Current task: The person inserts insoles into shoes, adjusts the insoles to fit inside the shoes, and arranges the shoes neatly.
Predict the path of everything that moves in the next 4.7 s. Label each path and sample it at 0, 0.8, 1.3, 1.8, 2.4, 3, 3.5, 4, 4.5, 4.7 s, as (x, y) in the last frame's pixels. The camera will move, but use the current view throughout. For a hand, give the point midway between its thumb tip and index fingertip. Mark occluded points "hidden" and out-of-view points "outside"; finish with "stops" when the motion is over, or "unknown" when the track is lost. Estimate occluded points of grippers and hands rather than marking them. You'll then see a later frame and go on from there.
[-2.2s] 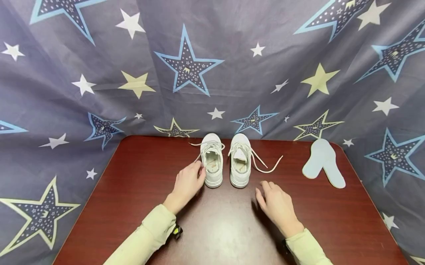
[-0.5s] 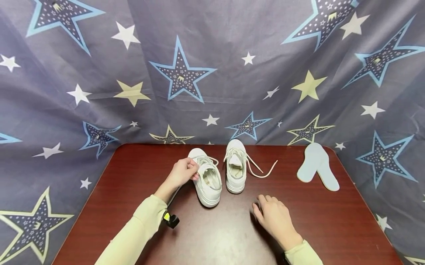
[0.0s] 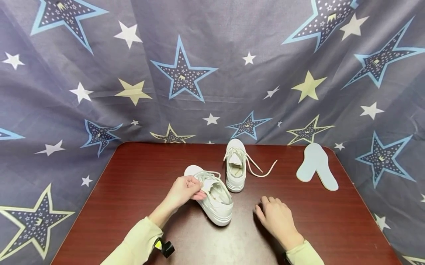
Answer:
white lace-up sneaker: (211, 195) (221, 212) stops
left hand: (198, 186) (210, 210) (214, 214) (222, 201) (223, 199) (222, 206) (220, 202) (218, 204) stops
right hand: (254, 205) (256, 206) (257, 206) (253, 205) (246, 209) (247, 206) (248, 206) (260, 201) (278, 188) (289, 177)

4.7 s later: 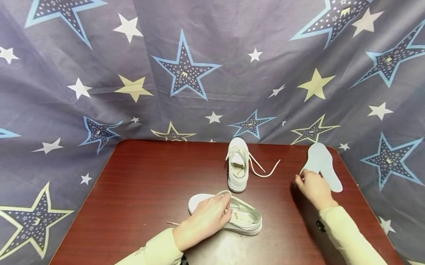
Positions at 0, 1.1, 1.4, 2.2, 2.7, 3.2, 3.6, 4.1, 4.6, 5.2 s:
light blue insole: (313, 162) (313, 162) (313, 162) (317, 167) (316, 170) (311, 170) (307, 173) (301, 177) (294, 186) (285, 193)
right hand: (293, 178) (310, 157) (308, 156) (309, 161) (304, 164) (300, 163) (295, 166) (289, 172) (282, 179) (273, 185)

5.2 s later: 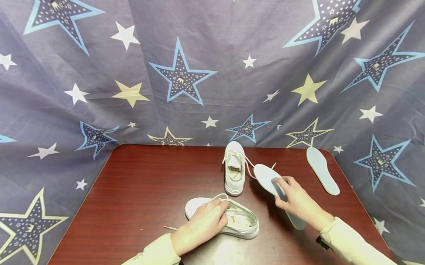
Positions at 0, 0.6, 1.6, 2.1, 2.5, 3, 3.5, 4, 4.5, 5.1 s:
light blue insole: (281, 195) (273, 208) (268, 216) (265, 216) (263, 215) (261, 213) (256, 214) (247, 214) stops
right hand: (269, 188) (261, 202) (261, 221) (256, 221) (257, 221) (258, 220) (252, 221) (247, 221) (249, 219) (255, 217)

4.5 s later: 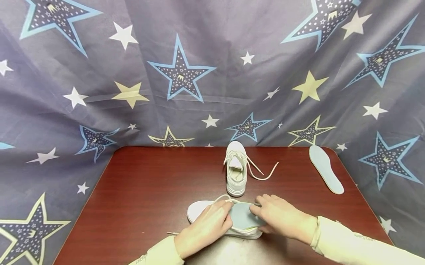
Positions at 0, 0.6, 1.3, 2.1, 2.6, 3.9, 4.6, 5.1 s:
light blue insole: (250, 216) (251, 216) (247, 216) (239, 217) (236, 216) stops
right hand: (252, 220) (257, 218) (251, 222) (242, 223) (237, 221) (241, 222) (237, 216) (236, 216)

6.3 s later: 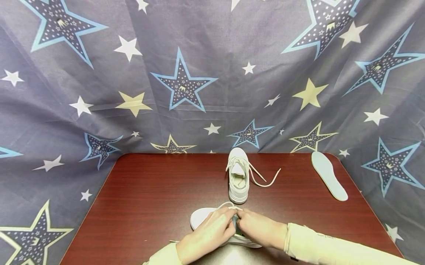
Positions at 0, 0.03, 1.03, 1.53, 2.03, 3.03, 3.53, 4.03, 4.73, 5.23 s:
left hand: (228, 219) (228, 219) (227, 221) (226, 222) (227, 221) (227, 219) (227, 219) (228, 217) (223, 226) (233, 245)
right hand: (236, 225) (236, 225) (235, 226) (239, 226) (243, 229) (249, 238) (249, 238) (250, 239) (245, 226) (244, 216)

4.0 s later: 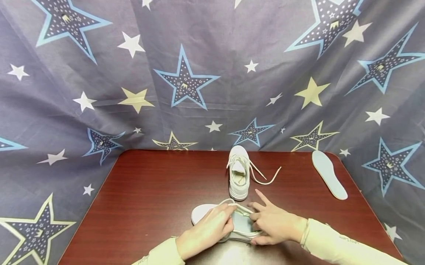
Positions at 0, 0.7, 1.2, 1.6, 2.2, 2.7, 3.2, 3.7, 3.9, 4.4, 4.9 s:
white lace-up sneaker: (228, 224) (229, 223) (229, 223) (229, 223) (228, 222) (225, 223) (224, 220) (220, 218) (217, 216) (214, 209) (214, 192)
light blue insole: (240, 223) (241, 223) (241, 223) (241, 223) (241, 223) (238, 226) (233, 226) (225, 224) (220, 223) (215, 215) (215, 196)
left hand: (228, 214) (223, 222) (233, 241) (233, 238) (229, 238) (224, 236) (217, 234) (208, 226) (204, 222) (197, 209) (199, 190)
right hand: (250, 236) (245, 223) (244, 213) (246, 213) (248, 213) (246, 213) (248, 214) (249, 214) (249, 214) stops

